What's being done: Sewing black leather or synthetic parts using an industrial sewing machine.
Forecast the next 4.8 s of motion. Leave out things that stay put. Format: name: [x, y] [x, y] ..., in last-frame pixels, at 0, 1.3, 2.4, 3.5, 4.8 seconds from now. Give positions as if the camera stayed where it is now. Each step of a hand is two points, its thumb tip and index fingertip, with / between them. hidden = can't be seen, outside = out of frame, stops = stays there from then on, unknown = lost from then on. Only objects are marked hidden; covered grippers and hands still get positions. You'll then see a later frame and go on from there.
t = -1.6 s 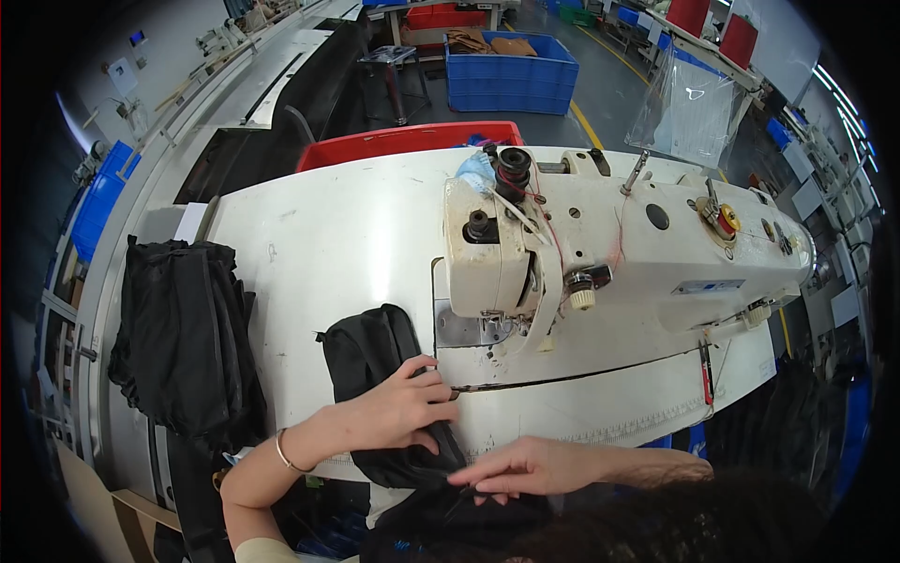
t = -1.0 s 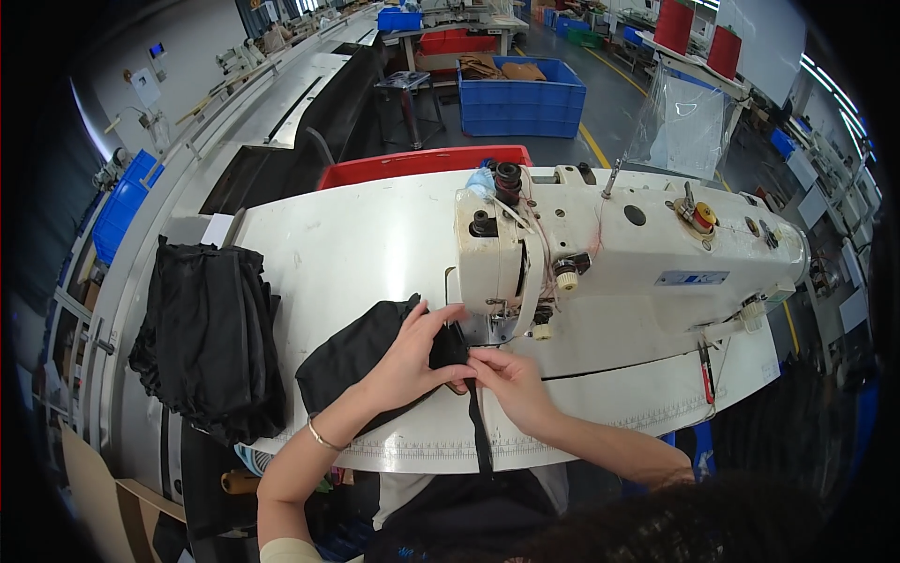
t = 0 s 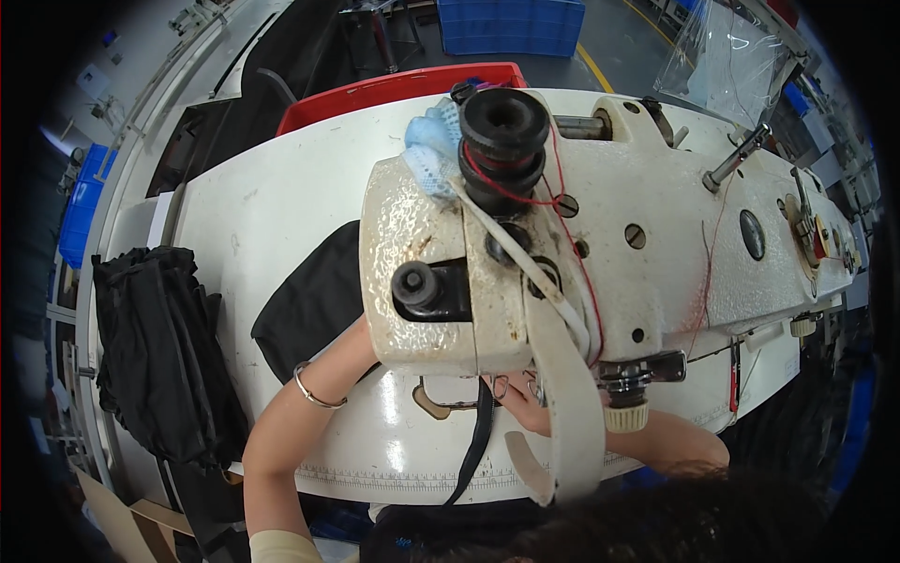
black fabric piece with attached strip: [321, 303] [343, 356] [342, 353] [312, 371] [312, 388]
left hand: [446, 311]/[454, 269] [284, 411]/[305, 399] [445, 363]/[441, 345] [426, 394]/[442, 363] [443, 397]/[455, 366]
right hand: [491, 397]/[474, 371] [401, 385]/[390, 353] [497, 488]/[467, 447] [501, 411]/[501, 407] [507, 415]/[505, 409]

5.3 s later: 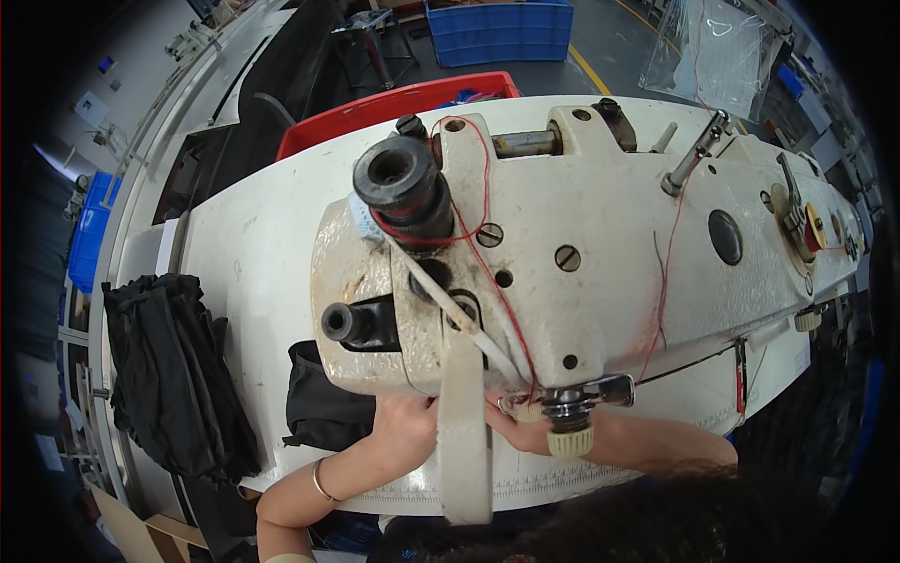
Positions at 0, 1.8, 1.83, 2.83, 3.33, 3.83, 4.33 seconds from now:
black fabric piece with attached strip: [323, 403] [333, 359] [333, 356] [333, 375] [337, 409] [345, 365] [414, 419]
left hand: [442, 416]/[454, 389] [447, 394]/[462, 371] [445, 392]/[460, 368] [426, 394]/[443, 381] [452, 423]/[463, 406] [435, 404]/[450, 384] [451, 515]/[458, 510]
right hand: [501, 416]/[491, 405] [500, 403]/[477, 387] [505, 402]/[483, 388] [514, 432]/[498, 415] [511, 436]/[497, 419] [504, 433]/[491, 414] [510, 498]/[491, 486]

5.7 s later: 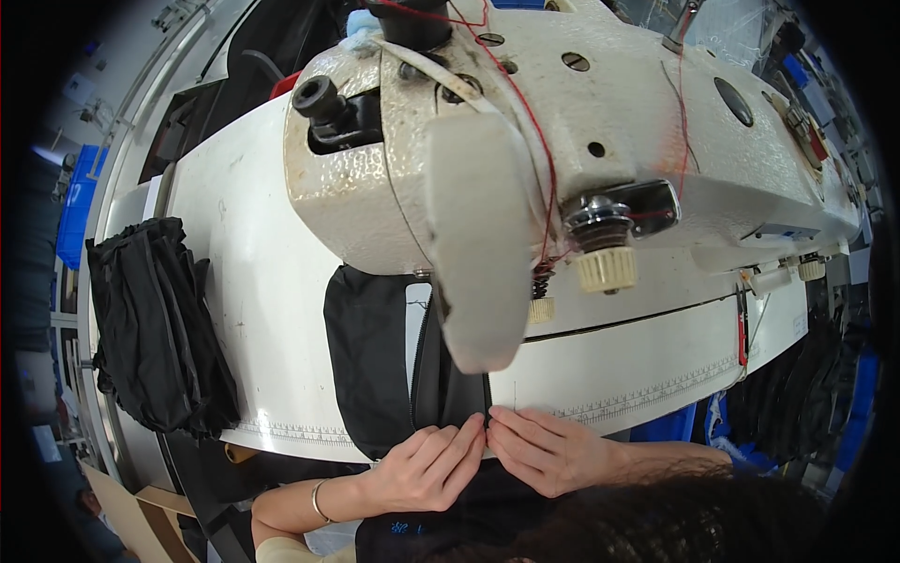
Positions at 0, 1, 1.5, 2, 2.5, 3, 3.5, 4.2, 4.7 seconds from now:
black fabric piece with attached strip: [401, 359] hidden hidden hidden hidden [357, 345] [352, 333] [331, 186] [358, 184]
left hand: [461, 453]/[471, 432] [427, 342]/[451, 325] [425, 364]/[446, 337] [438, 381]/[447, 356] [438, 383]/[448, 343] [446, 369]/[444, 336] [439, 356]/[457, 331] [424, 307]/[432, 288] [443, 288]/[454, 258]
right hand: [519, 455]/[503, 435] [501, 359]/[489, 347] [511, 355]/[504, 345] [514, 360]/[507, 350] [514, 356]/[506, 348] [514, 351]/[505, 343] [514, 325]/[517, 329] [518, 325]/[528, 328] [517, 306]/[512, 296]

